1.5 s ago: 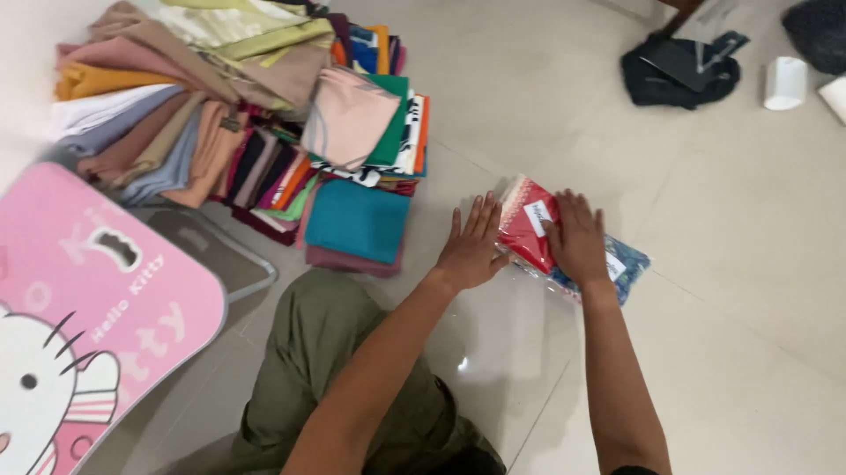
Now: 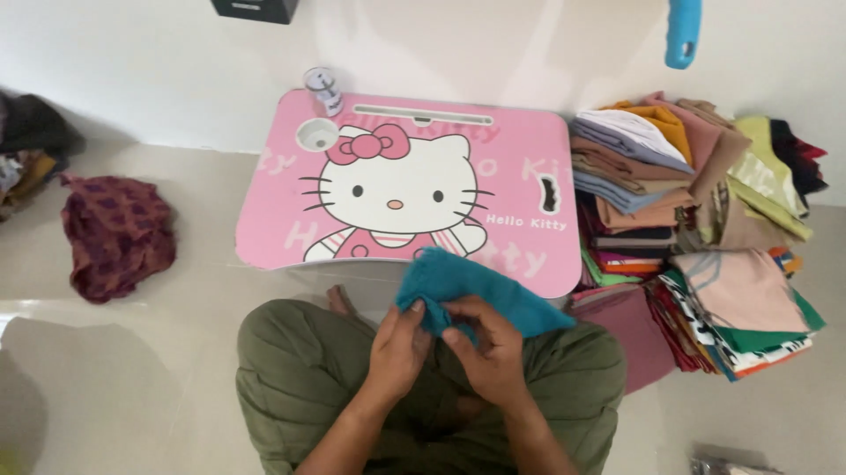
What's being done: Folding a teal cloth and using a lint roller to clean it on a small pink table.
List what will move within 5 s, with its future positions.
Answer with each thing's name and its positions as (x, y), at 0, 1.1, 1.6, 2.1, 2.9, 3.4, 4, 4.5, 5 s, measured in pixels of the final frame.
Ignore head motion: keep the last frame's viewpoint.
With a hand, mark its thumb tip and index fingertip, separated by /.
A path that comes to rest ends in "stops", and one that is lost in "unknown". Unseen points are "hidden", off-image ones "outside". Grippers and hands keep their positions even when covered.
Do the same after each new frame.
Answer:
teal cloth: (476, 293) (456, 321) (444, 397) (445, 398) (468, 276) (483, 266) (479, 272) (488, 271) (476, 293)
left hand: (420, 320)/(428, 314) (261, 266)/(279, 254) (458, 329)/(468, 320) (485, 341)/(471, 295) (410, 278)/(431, 268) (424, 262)/(445, 243) (449, 287)/(456, 283) (457, 278)/(453, 255) (436, 278)/(446, 295)
right hand: (446, 334)/(445, 309) (641, 289)/(631, 285) (485, 300)/(489, 305) (489, 300)/(486, 297) (452, 322)/(463, 291) (471, 301)/(469, 294) (492, 268)/(496, 277) (479, 286)/(485, 293) (500, 278)/(494, 277)

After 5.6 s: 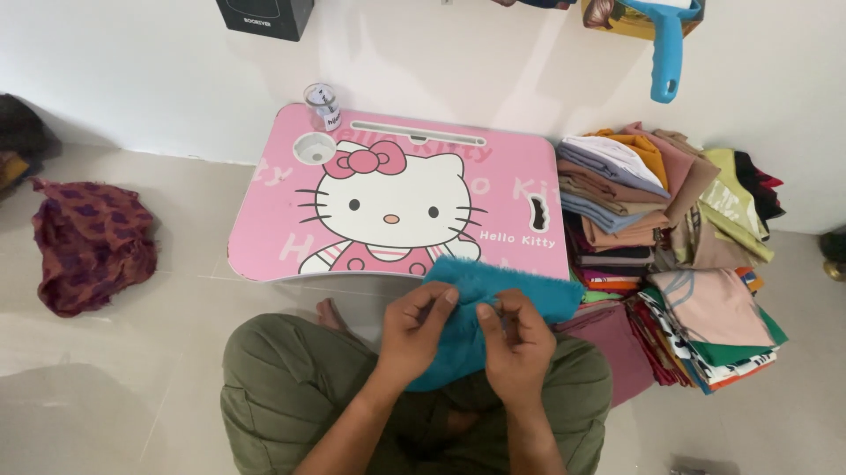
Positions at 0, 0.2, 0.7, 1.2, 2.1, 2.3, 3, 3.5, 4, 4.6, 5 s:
teal cloth: (469, 317) (471, 321) (459, 343) (443, 323) (436, 341) (424, 328) (437, 356) (418, 357) (418, 367) (429, 383) (425, 378)
left hand: (451, 297)/(460, 298) (459, 307)/(465, 294) (450, 310)/(449, 297) (435, 280)/(451, 279) (443, 297)/(440, 290) (405, 256)/(411, 258) outside (172, 158)/(153, 133) (440, 284)/(430, 267) (446, 307)/(456, 300) (438, 312)/(439, 307)
right hand: (481, 312)/(489, 308) (487, 312)/(489, 298) (478, 314)/(488, 296) (473, 305)/(490, 295) (473, 326)/(482, 321) (480, 371)/(483, 364) outside/(838, 350) (684, 252)/(700, 235) (449, 303)/(453, 295) (460, 305)/(469, 294) (450, 332)/(462, 327)

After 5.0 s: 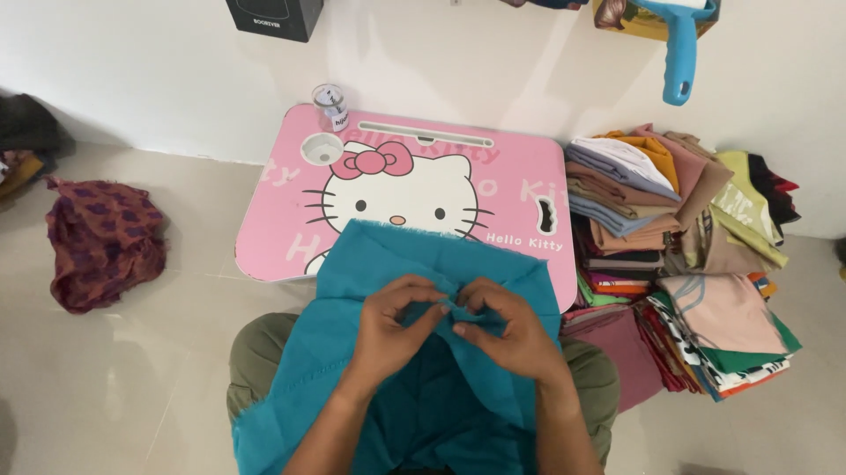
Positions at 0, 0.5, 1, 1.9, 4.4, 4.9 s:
teal cloth: (430, 369) (426, 385) (429, 380) (435, 364) (454, 186) (466, 182)
left hand: (443, 305)/(443, 299) (459, 318)/(457, 297) (457, 309)/(464, 296) (438, 302)/(428, 283) (108, 24)/outside (91, 21)/(99, 3)
right hand: (454, 325)/(467, 319) (462, 308)/(471, 296) (484, 296)/(491, 299) (495, 315)/(488, 311) outside unknown

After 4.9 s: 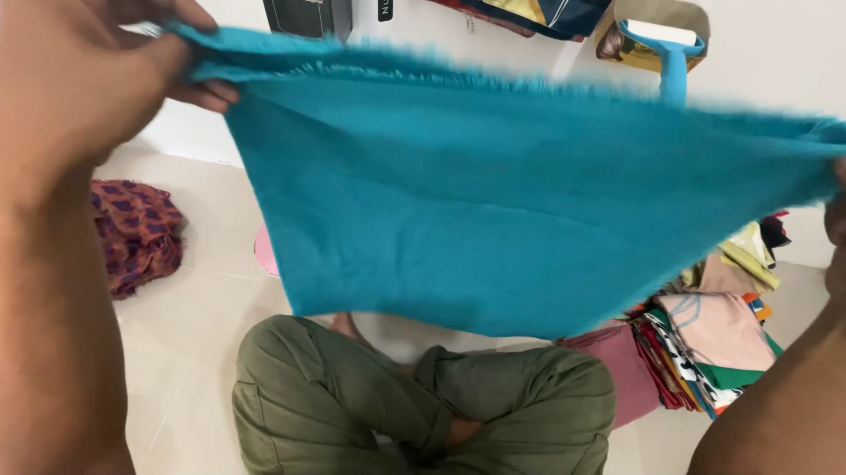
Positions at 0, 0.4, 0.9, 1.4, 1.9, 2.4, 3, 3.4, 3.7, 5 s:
teal cloth: (482, 198) (480, 206) (439, 276) (495, 78) (433, 221) (430, 243) (453, 224) (466, 232) (508, 251) (463, 238)
left hand: (188, 41)/(198, 28) (195, 59)/(187, 16) (195, 166)/(193, 136) (130, 60)/(133, 47) (276, 306)/(276, 286) (297, 359)/(305, 335) (381, 273)/(402, 235) (364, 208)/(377, 178) (357, 182)/(366, 158) (79, 128)/(119, 114)

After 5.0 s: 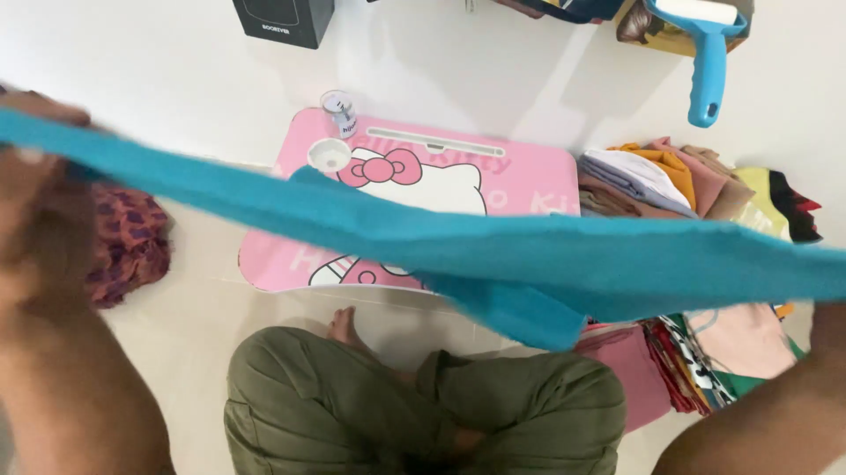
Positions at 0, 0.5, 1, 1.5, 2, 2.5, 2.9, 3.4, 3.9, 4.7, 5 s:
teal cloth: (463, 251) (416, 242) (417, 189) (412, 251) (414, 273) (424, 214) (423, 214) (418, 210) (415, 246) stops
left hand: outside/(44, 136) (183, 45)/(169, 28) (64, 203)/(74, 185) (217, 341)/(222, 325) (197, 367)/(204, 347) (308, 156)/(300, 157) (308, 140)/(294, 137) (285, 234)/(251, 200) (273, 232)/(249, 198) (338, 186)/(330, 180) (323, 182)/(317, 169)

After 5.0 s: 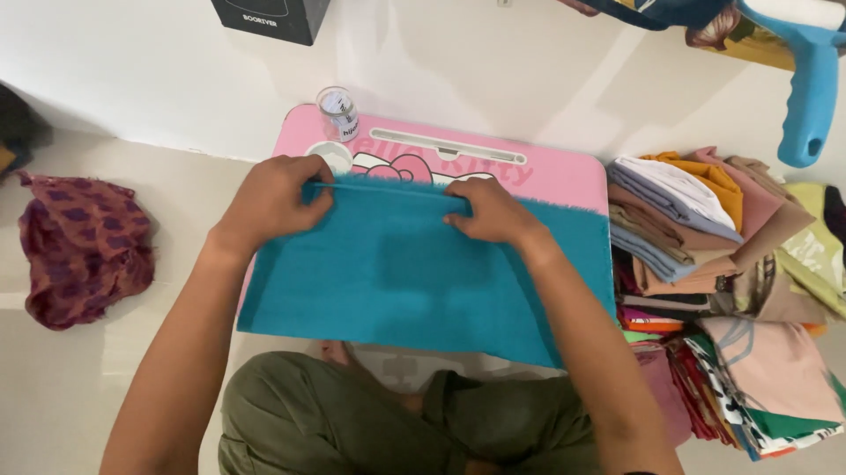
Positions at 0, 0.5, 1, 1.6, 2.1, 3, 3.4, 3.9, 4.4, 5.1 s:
teal cloth: (430, 270) (432, 271) (435, 257) (439, 248) (431, 349) (439, 270) (442, 258) (441, 255) stops
left hand: (329, 198)/(323, 183) (296, 196)/(297, 188) (292, 158)/(288, 159) (287, 144)/(289, 149) (117, 374)/(121, 373) (297, 166)/(289, 167) (298, 144)/(291, 144) (301, 192)/(268, 165) (269, 264)/(256, 228) (373, 345)/(387, 283)
right hand: (452, 221)/(449, 202) (590, 226)/(596, 232) (588, 207)/(597, 212) (613, 211)/(623, 226) (716, 441)/(714, 443) (600, 214)/(611, 232) (604, 211)/(616, 233) (592, 257)/(624, 244) (598, 330)/(625, 308) (472, 362)/(500, 304)

